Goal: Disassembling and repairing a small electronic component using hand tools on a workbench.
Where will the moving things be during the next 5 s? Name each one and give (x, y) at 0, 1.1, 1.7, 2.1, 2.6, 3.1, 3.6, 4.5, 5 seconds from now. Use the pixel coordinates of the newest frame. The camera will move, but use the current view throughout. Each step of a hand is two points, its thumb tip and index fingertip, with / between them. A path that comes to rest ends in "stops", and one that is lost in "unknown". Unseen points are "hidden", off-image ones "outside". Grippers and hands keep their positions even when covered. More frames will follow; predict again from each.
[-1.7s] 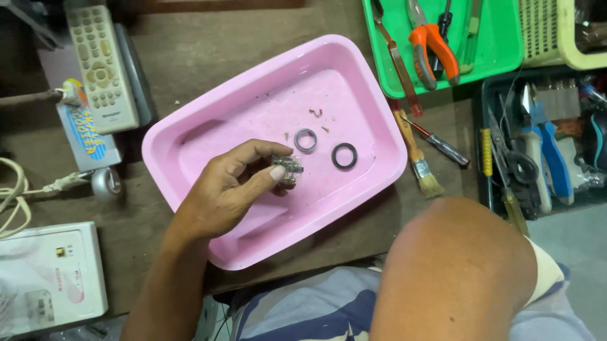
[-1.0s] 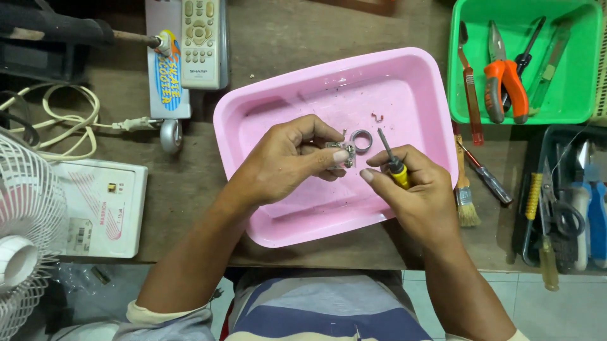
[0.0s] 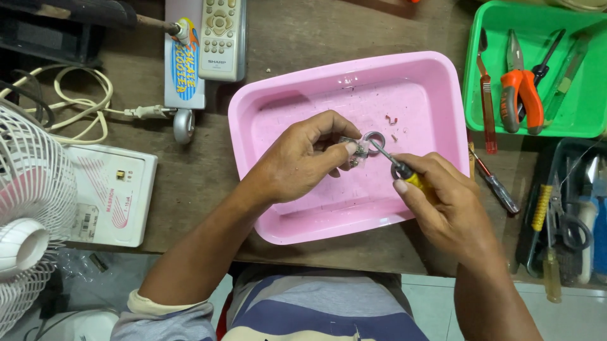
yellow-handled screwdriver: (403, 170) (415, 182) stops
left hand: (350, 149)/(361, 139) (358, 157)/(368, 147) stops
right hand: (398, 181)/(394, 158) (422, 199)/(410, 168) (425, 193)/(412, 161) (429, 186)/(418, 171) (415, 198)/(430, 174) (428, 180)/(419, 178) (412, 195)/(414, 182) (424, 184)/(421, 170) (411, 197)/(424, 180)

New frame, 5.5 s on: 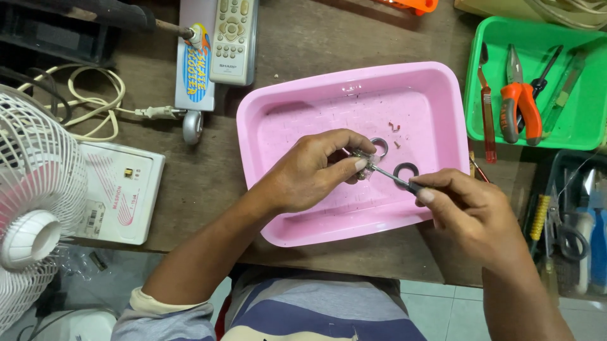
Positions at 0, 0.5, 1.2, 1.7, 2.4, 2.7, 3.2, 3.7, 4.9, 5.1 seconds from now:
yellow-handled screwdriver: (415, 189) (413, 190) (411, 186) (412, 187) (414, 184) (426, 171) (397, 168) (396, 170) (418, 188) (417, 189)
right hand: (424, 192)/(413, 186) (422, 189)/(407, 185) (410, 193)/(409, 175) (408, 197)/(406, 171) (414, 189)/(402, 177) (413, 183)/(416, 163) (383, 174)/(385, 162) (384, 175)/(385, 168) (419, 200)/(416, 178) (422, 199)/(410, 185)

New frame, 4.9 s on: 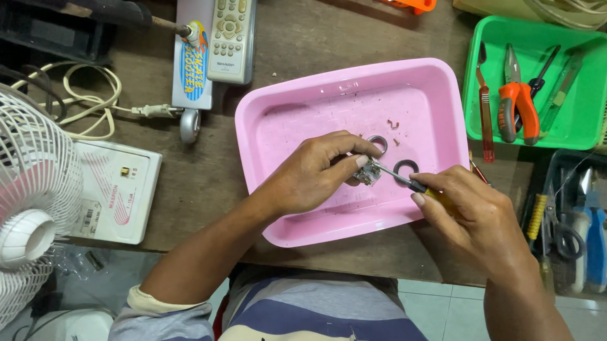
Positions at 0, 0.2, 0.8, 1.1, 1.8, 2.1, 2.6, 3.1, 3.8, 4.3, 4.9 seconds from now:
yellow-handled screwdriver: (417, 187) (416, 188) (417, 182) (418, 180) (424, 203) (420, 204) (419, 204) (417, 200) (411, 200) (409, 200) (413, 190)
left hand: (364, 158)/(383, 156) (364, 162)/(380, 162) (359, 151)/(376, 149) (362, 154)/(377, 155) (365, 176)/(382, 153) (364, 172)/(385, 148) (363, 177)/(383, 155) (361, 174)/(379, 155) (356, 177)/(378, 158) (352, 173)/(376, 157) (355, 170)/(373, 153)
right hand: (419, 199)/(415, 177) (421, 198)/(409, 184) (411, 194)/(413, 172) (414, 196)/(413, 171) (418, 220)/(421, 194) (415, 221)/(417, 196) (413, 221)/(416, 195) (416, 208)/(417, 189) (417, 203)/(392, 197) (405, 213)/(401, 185) (412, 199)/(415, 181)

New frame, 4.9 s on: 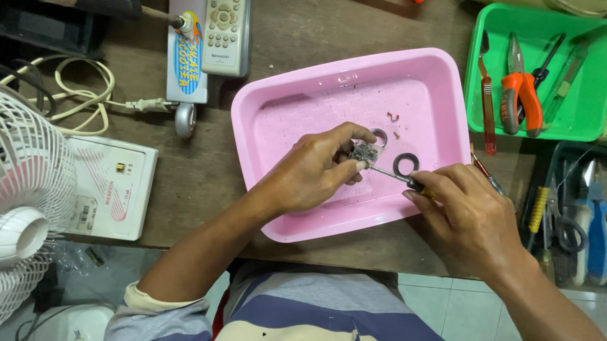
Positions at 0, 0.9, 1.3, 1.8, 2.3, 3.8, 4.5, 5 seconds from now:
yellow-handled screwdriver: (414, 185) (411, 180) (410, 177) (412, 176) (413, 175) (393, 184) (399, 183) (415, 171)
left hand: (355, 165)/(374, 147) (350, 164)/(368, 143) (352, 160)/(367, 140) (348, 162)/(366, 141) (354, 161)/(366, 141) (365, 160)/(367, 139) (370, 158)/(361, 148) (369, 159)/(361, 147)
right hand: (413, 194)/(416, 175) (411, 190)/(412, 173) (411, 189)/(420, 175) (412, 189)/(415, 164) (413, 183)/(421, 166) (386, 172)/(383, 155) (377, 162)/(382, 158) (387, 159)/(387, 158)

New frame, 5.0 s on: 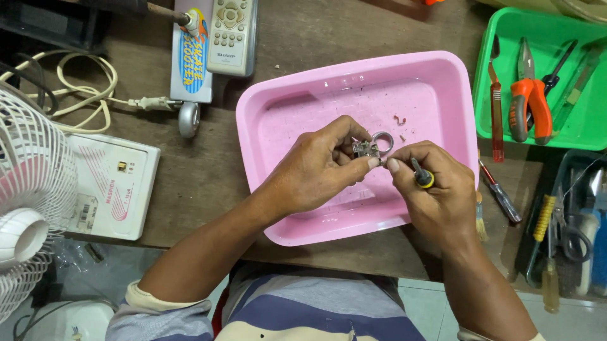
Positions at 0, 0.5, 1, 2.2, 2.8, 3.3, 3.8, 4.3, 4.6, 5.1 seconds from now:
small clear plastic and metal switch: (366, 151) (371, 152) (376, 155) (377, 155) (378, 155) (375, 156) (374, 154) (371, 154) stops
yellow-handled screwdriver: (421, 175) (456, 153) (416, 182) (431, 173) (423, 166) (409, 175) (433, 190) (426, 191) (425, 191) (421, 185)
tiny screw: (383, 162) (422, 137) (410, 121) stops
left hand: (375, 162)/(367, 149) (372, 167)/(375, 148) (374, 171)/(379, 149) (375, 176)/(380, 148) (370, 173)/(386, 145) (374, 174)/(382, 147) (365, 165)/(391, 143) (367, 168)/(385, 145) (369, 172)/(385, 148) (364, 169)/(382, 146)
right hand: (392, 162)/(393, 161) (430, 139)/(432, 134) (392, 176)/(393, 165) (400, 165)/(403, 171) (409, 174)/(410, 162) (399, 186)/(395, 163) (433, 201)/(432, 176) (424, 202)/(423, 177) (424, 203)/(422, 179) (427, 192)/(421, 175)

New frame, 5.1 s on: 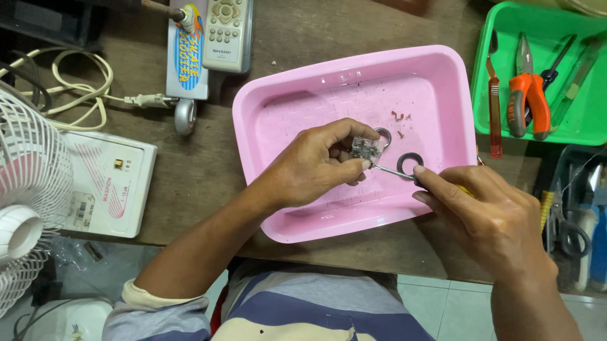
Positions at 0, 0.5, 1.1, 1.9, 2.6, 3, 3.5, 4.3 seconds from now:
right hand: (426, 188)/(420, 171) (431, 192)/(426, 171) (420, 206)/(439, 175) (426, 189)/(434, 172) (420, 210)/(436, 176) (421, 210)/(437, 174) (420, 205)/(434, 182) (419, 208)/(435, 174)

